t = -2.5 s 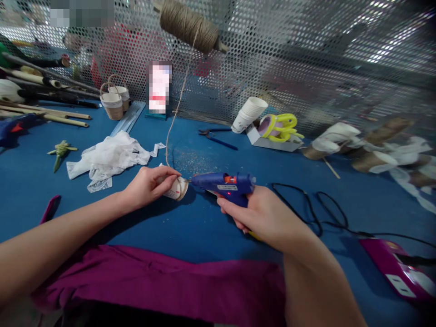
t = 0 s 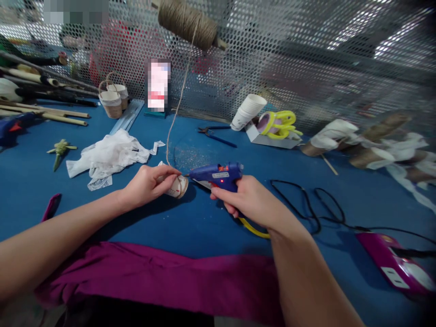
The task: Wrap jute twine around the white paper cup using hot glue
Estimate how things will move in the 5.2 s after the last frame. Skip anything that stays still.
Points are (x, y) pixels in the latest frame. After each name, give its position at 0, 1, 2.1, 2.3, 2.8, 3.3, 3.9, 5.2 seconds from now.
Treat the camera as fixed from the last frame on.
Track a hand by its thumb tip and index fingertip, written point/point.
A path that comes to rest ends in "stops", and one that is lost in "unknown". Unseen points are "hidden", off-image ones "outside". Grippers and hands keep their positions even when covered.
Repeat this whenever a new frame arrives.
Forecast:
blue hot glue gun: (220, 175) (239, 170) stops
white paper cup: (175, 184) (183, 197) (185, 202) (186, 202) (186, 203) (186, 202) (184, 194) (187, 195)
jute twine strand: (168, 144) (177, 141) (219, 151) (218, 152) (209, 153) (204, 153) (192, 155) (198, 153)
left hand: (174, 176)/(179, 176) (184, 200)/(193, 199) (183, 191)/(191, 191) (182, 192)/(190, 192) (180, 193)/(192, 195) (178, 194)/(192, 196) (178, 192)/(191, 188) (186, 199)/(196, 189)
right hand: (210, 187)/(218, 201) (191, 169)/(177, 177) (203, 171)/(203, 174) (200, 173)/(201, 176) (193, 178)/(195, 183) (190, 180)/(193, 185) (201, 169)/(199, 182) (201, 173)/(197, 175)

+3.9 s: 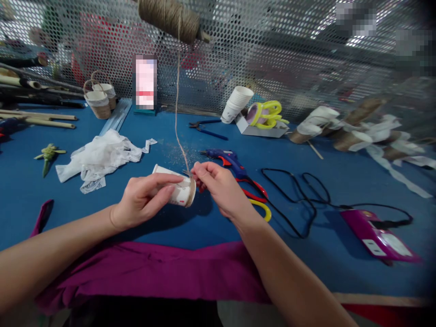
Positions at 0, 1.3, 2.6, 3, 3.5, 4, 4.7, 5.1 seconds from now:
blue hot glue gun: (229, 161) (229, 161) (230, 156) (234, 160) (224, 180) stops
white paper cup: (177, 188) (180, 190) (175, 181) (171, 179) stops
jute twine strand: (183, 150) (189, 148) (170, 142) (167, 141) (165, 142) stops
left hand: (171, 187)/(183, 182) (180, 194)/(190, 183) (172, 179)/(180, 177) (171, 173)/(175, 174) stops
right hand: (192, 163)/(192, 176) (193, 167)/(189, 169) (232, 164)/(234, 157) (219, 176)/(218, 178) (210, 196)/(228, 207) (209, 196)/(223, 204) stops

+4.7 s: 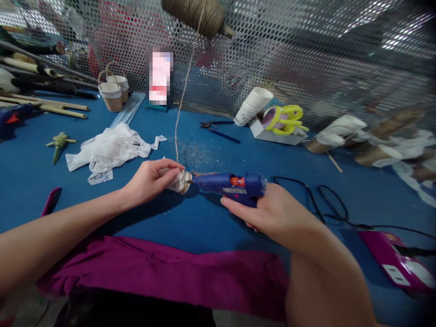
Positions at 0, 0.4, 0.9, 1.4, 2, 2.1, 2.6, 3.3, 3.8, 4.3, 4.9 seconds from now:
blue hot glue gun: (235, 186) (235, 186) (236, 182) (232, 177) (234, 180) (234, 180) (235, 183) stops
right hand: (219, 201)/(234, 212) (222, 199)/(235, 210) (221, 197)/(244, 212) (218, 189)/(234, 204) (219, 192)/(237, 207) (220, 194)/(238, 208) (223, 197)/(239, 209) (224, 200)/(243, 214) (224, 199)/(237, 210) stops

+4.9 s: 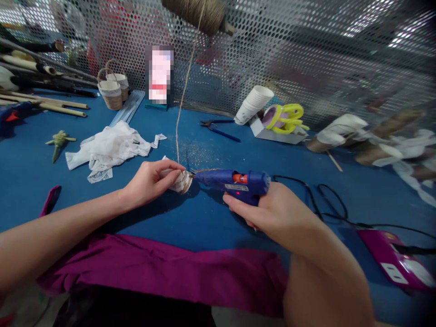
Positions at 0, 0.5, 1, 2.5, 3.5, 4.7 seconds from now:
blue hot glue gun: (237, 183) (233, 190) (235, 181) (235, 180) (239, 154) (242, 164)
white paper cup: (179, 179) (178, 179) (180, 180) (180, 180) (181, 179) (184, 188)
jute twine strand: (177, 141) (176, 141) (179, 142) (179, 142) (180, 139) (217, 146)
left hand: (179, 172)/(184, 172) (179, 171)/(183, 172) (179, 175)/(184, 176) (179, 173)/(184, 175) (181, 176)/(187, 176) (186, 179)/(190, 180)
right hand: (223, 197)/(235, 207) (222, 201)/(236, 213) (223, 197)/(236, 209) (221, 194)/(236, 208) (238, 155)/(240, 164) (202, 168)/(203, 170)

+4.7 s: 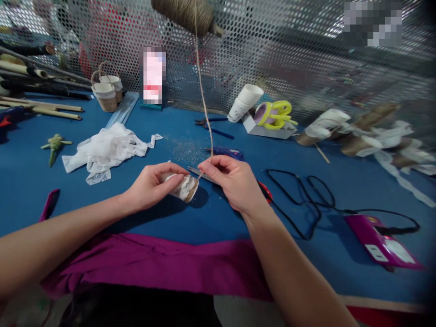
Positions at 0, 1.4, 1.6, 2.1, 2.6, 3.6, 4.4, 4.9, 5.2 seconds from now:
white paper cup: (183, 185) (185, 183) (185, 183) (182, 177) (178, 183) (180, 187) (182, 188) (190, 208) (189, 205)
jute twine strand: (211, 144) (202, 144) (199, 144) (199, 144) (194, 144) (192, 143) (181, 130) (189, 146) (171, 150)
spool of jute twine: (183, 12) (183, 12) (183, 12) (183, 12) (183, 12) (183, 12) outside (180, 0) (180, 0)
left hand: (183, 176)/(188, 177) (183, 181)/(189, 182) (182, 182)/(189, 183) (183, 191)/(197, 184) (188, 188)/(189, 175) (187, 195)/(187, 178) (189, 199)/(187, 182) (195, 219)/(196, 195) (195, 214)/(195, 192)
right hand: (199, 164)/(199, 167) (193, 168)/(194, 174) (192, 169)/(196, 174) (194, 167)/(199, 170) (186, 175)/(192, 174) (198, 142)/(192, 154) (189, 139)/(178, 142) (190, 197)/(192, 204) (189, 176)/(183, 179)

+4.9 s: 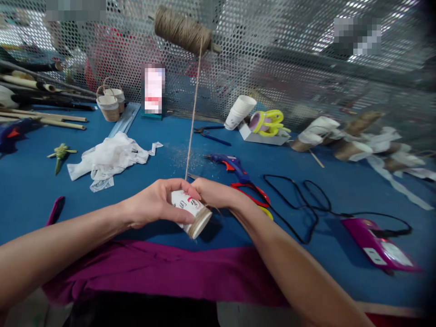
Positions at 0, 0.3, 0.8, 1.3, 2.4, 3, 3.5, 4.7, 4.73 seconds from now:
blue hot glue gun: (232, 165) (232, 165) (232, 165) (232, 165) (232, 165) (231, 162) (243, 171) (236, 189) (236, 188)
white paper cup: (191, 213) (189, 210) (180, 187) (182, 193) (182, 198) (177, 190) stops
jute twine strand: (189, 154) (172, 158) (174, 151) (173, 152) (174, 149) (174, 149) (175, 149) (174, 153) (174, 153)
left hand: (196, 223)/(196, 201) (196, 219)/(195, 198) (189, 195)/(185, 179) (189, 202)/(187, 184) (188, 205)/(187, 194) (183, 196)/(180, 186) (184, 198)/(181, 186) (185, 192)/(181, 185) (185, 193)/(181, 185)
right hand: (190, 203)/(192, 210) (189, 182)/(183, 185) (212, 147)/(214, 151) (188, 164)/(179, 170) (174, 151)/(172, 161) (236, 172)/(236, 167) (230, 189)/(226, 190) (221, 200)/(239, 213) (221, 200)/(239, 213)

